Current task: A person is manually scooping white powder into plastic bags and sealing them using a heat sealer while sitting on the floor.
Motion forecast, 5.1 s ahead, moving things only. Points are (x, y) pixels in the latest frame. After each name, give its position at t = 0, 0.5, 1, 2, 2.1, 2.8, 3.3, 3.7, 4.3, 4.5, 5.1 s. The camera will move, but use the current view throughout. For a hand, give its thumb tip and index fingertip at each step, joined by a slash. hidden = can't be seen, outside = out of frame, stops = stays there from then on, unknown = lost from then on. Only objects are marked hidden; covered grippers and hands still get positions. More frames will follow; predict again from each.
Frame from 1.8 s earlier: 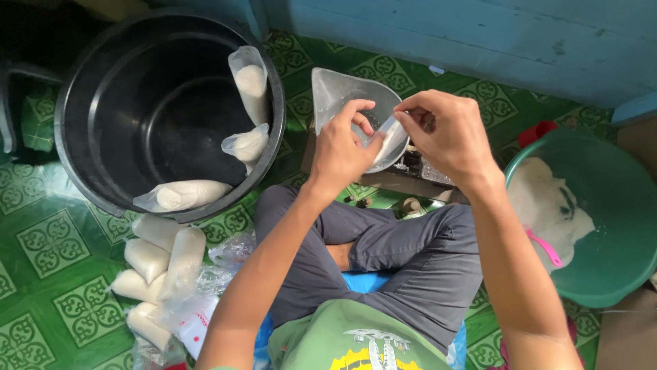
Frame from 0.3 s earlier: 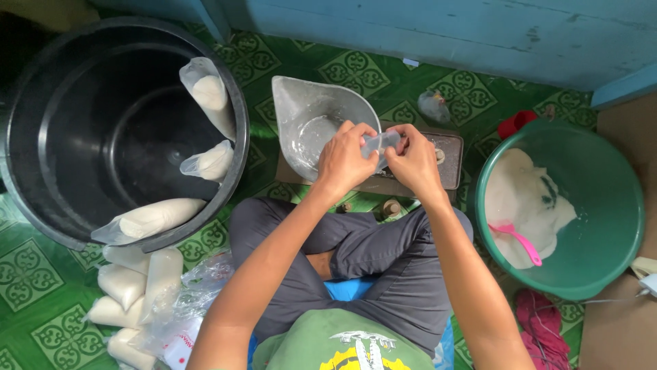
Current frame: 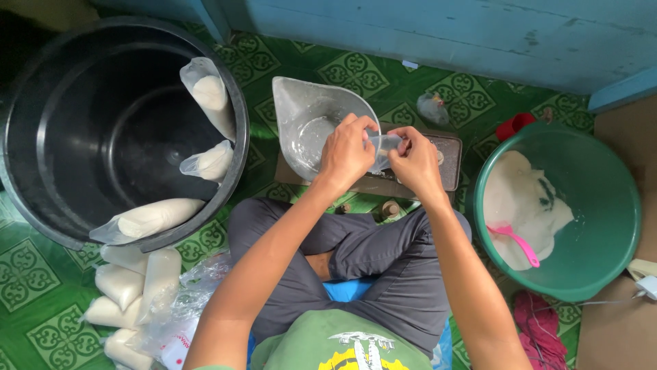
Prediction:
clear plastic bag partly filled with powder: (382, 150) (368, 152) (359, 148) stops
pink plastic scoop: (515, 242) (515, 242) (515, 242) (520, 233) (522, 233) (542, 220) (528, 210) (540, 221) (555, 229) (577, 230) (593, 217)
left hand: (366, 144)/(374, 132) (347, 154)/(347, 140) (315, 237)/(310, 227) (368, 265)/(338, 255) (368, 264)/(340, 253) (370, 263)/(346, 251) (373, 263)/(350, 251) (374, 263)/(350, 251) (373, 264)/(349, 252) (373, 267)/(350, 257) (354, 268)/(347, 261)
right hand: (398, 154)/(392, 137) (396, 142)/(402, 144) (461, 165)/(466, 157) (519, 242)/(518, 242) (520, 240)/(518, 239) (534, 249)/(539, 237) (520, 236)/(523, 224) (536, 247)/(538, 235) (548, 254)/(553, 244) (571, 257)/(581, 244) (602, 251)/(614, 230)

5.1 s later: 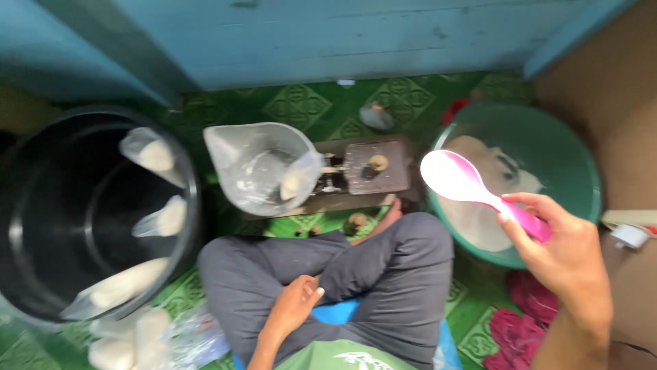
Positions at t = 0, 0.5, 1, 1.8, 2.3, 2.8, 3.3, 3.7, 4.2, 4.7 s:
pink plastic scoop: (480, 192) (367, 185) (321, 182) (298, 177) (287, 180) (285, 182) (281, 188) (278, 188) (286, 180) (357, 176)
left hand: (319, 294)/(314, 288) (250, 299)/(252, 316) (242, 287)/(249, 310) (242, 289)/(248, 313) (240, 291)/(246, 314) (240, 292)/(246, 316) (239, 293)/(245, 317) (239, 293)/(245, 316) (241, 290)/(247, 313) (244, 288)/(250, 311)
right hand: (505, 222)/(511, 198) (392, 204)/(395, 184) (343, 193)/(346, 179) (316, 179)/(323, 172) (304, 177)/(311, 172) (299, 182)/(308, 174) (297, 189)/(307, 184) (294, 186)/(308, 186) (302, 183)/(315, 173) (380, 189)/(386, 173)

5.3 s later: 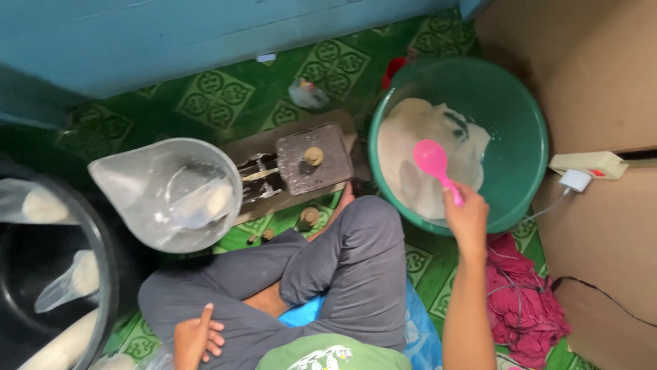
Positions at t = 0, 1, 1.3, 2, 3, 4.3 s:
pink plastic scoop: (439, 171) (442, 129) (445, 156) (441, 189) (427, 188) (439, 186)
right hand: (448, 193)/(453, 184) (466, 148)/(451, 136) (474, 181)/(461, 165) (459, 212)/(457, 201) (440, 218)/(436, 202) (448, 210)/(453, 200)

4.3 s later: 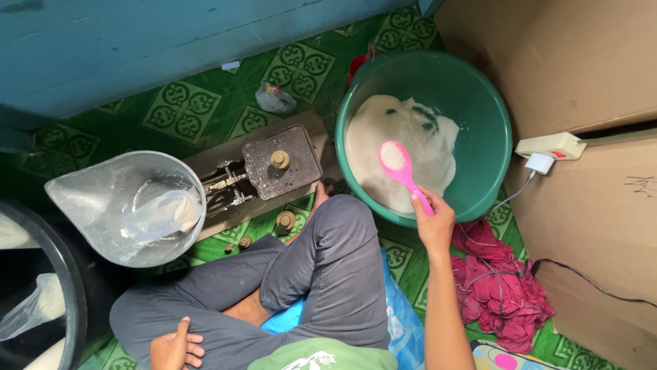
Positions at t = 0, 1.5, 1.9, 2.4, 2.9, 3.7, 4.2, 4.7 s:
pink plastic scoop: (404, 177) (163, 276) (62, 302) (15, 294) (11, 283) outside outside (61, 269)
left hand: (186, 320)/(200, 343) (175, 329)/(193, 350) (168, 333)/(187, 355) (167, 333)/(186, 356) (165, 334)/(183, 357) stops
right hand: (415, 199)/(419, 189) (265, 258)/(268, 225) (186, 268)/(197, 238) (141, 257)/(165, 230) (137, 246)/(158, 220) (115, 243)/(142, 225) (120, 241)/(143, 225) (166, 237)/(164, 228)

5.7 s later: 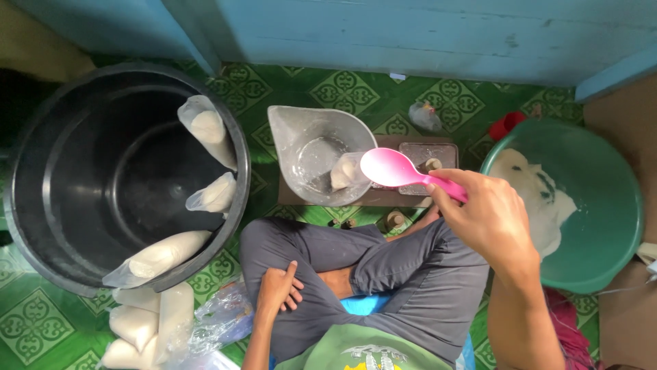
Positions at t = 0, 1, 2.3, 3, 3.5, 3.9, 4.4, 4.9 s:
clear plastic bag partly filled with powder: (349, 171) (349, 171) (349, 171) (349, 182) (348, 255) (344, 251) (300, 265) (248, 280)
pink plastic scoop: (411, 175) (540, 240) (514, 236) stops
left hand: (294, 263)/(300, 290) (296, 265)/(299, 293) (296, 268)/(302, 296) (293, 279)/(298, 295) (344, 271)/(300, 235) (315, 296)/(308, 263) (300, 310)/(278, 279) (240, 323)/(224, 302)
right hand: (434, 190)/(440, 175) (554, 267)/(555, 250) (404, 190)/(407, 167) (354, 167)/(348, 161) (340, 245)/(333, 232) (335, 245)/(336, 236) (273, 255)/(270, 248) (199, 287)/(205, 281)

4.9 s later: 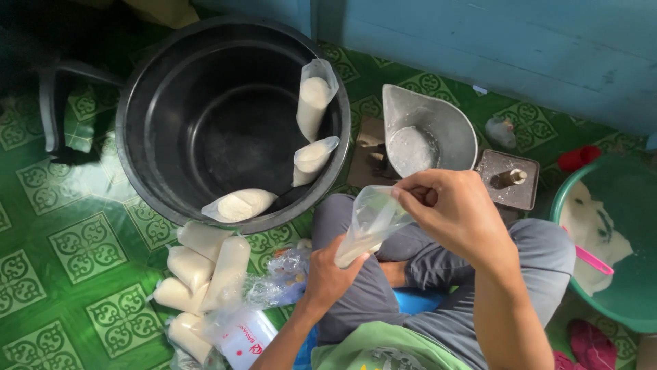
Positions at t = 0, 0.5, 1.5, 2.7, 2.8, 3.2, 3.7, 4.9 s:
clear plastic bag partly filled with powder: (370, 224) (419, 233) (485, 157) (486, 163) (485, 163) (488, 160) (488, 156) (466, 153)
left hand: (365, 257)/(354, 236) (390, 263)/(378, 224) (478, 153)/(488, 140) (496, 158)/(502, 144) (498, 160)/(501, 141) (498, 164)/(500, 132) (500, 159)/(500, 129) (473, 175)/(471, 168)
right hand: (402, 198)/(401, 196) (440, 216)/(437, 207) (516, 144)/(515, 137) (507, 163)/(502, 151) (506, 163)/(501, 151) (512, 147)/(511, 144) (515, 145)/(521, 145) (489, 141)/(483, 138)

